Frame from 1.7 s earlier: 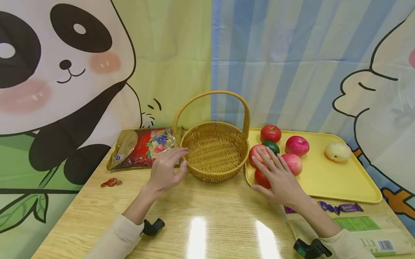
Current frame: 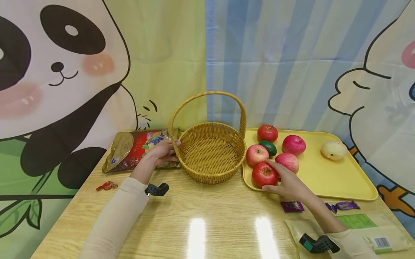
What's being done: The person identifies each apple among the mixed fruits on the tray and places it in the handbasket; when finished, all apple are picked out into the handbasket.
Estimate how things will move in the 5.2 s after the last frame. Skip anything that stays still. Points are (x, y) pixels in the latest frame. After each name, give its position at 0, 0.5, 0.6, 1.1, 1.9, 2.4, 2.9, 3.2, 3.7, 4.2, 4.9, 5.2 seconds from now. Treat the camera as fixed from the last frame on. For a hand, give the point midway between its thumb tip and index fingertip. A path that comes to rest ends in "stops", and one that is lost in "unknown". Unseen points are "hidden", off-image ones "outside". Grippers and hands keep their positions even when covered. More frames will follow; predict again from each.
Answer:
large red apple: (265, 175) (264, 175) (264, 175) (264, 168) (233, 156) (209, 154) (200, 157) (197, 158) stops
right hand: (264, 175) (263, 175) (263, 175) (264, 169) (233, 155) (207, 153) (197, 156) (195, 157) stops

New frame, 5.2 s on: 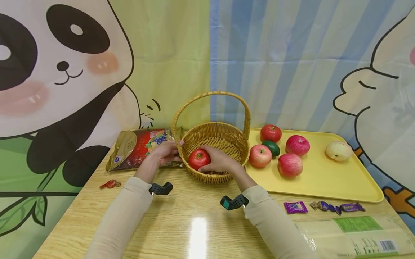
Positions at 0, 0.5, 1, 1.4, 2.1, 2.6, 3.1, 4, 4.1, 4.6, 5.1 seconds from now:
pale pink apple: (260, 156) (260, 156) (260, 156) (260, 156) (260, 156) (260, 156) (259, 156) (260, 152) (260, 150) (252, 144) (229, 151)
right hand: (197, 159) (197, 157) (217, 148) (253, 147) (260, 153) (258, 153) (257, 155) (260, 152) (260, 150) (250, 144) (227, 151)

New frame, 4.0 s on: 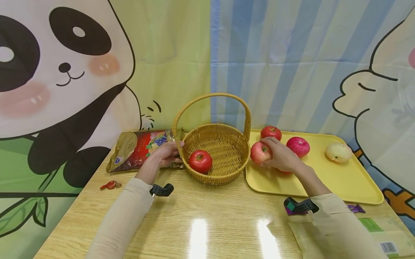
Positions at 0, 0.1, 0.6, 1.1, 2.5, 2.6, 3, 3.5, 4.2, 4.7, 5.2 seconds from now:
pale pink apple: (261, 153) (261, 151) (252, 145) (229, 152) (223, 164) stops
pink streaked apple: (285, 171) (285, 171) (285, 171) (285, 171) (285, 171) (285, 171) (285, 171) (285, 171) (285, 171) (285, 171) (288, 161)
right hand: (260, 153) (261, 152) (251, 145) (228, 152) (220, 163) (220, 163) (220, 163) (220, 162) (242, 153) (287, 153) (292, 160)

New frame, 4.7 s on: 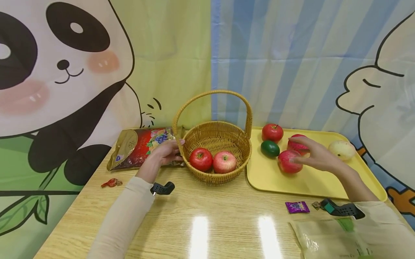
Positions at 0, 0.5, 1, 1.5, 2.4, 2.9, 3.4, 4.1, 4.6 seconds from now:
pink streaked apple: (290, 162) (290, 161) (290, 162) (291, 162) (290, 162) (282, 153) (248, 142) (216, 136) (207, 138)
right hand: (289, 151) (294, 159) (295, 161) (294, 161) (295, 161) (285, 153) (249, 142) (214, 135) (206, 137)

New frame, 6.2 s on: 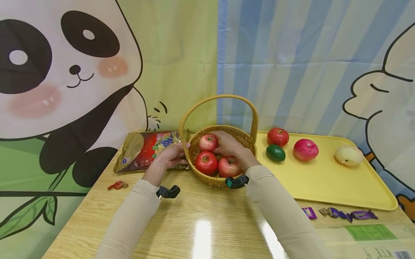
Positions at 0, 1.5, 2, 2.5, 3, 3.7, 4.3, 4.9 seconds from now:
red apple with stem: (278, 137) (278, 137) (277, 137) (276, 136) (276, 136) (281, 129) (280, 127) (249, 140)
right hand: (210, 142) (281, 132) (279, 132) (279, 133) (277, 136) (281, 127) (282, 125) (251, 138)

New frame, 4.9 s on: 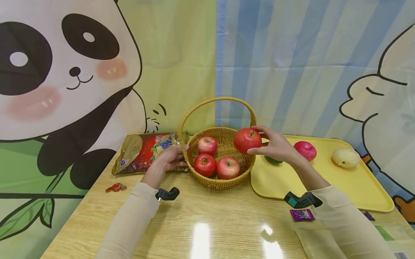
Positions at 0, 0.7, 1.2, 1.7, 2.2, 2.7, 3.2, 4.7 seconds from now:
red apple with stem: (248, 141) (228, 140) (225, 141) (223, 143) stops
right hand: (249, 140) (227, 139) (225, 139) (223, 143) (222, 142) (223, 141) (224, 139) (294, 151)

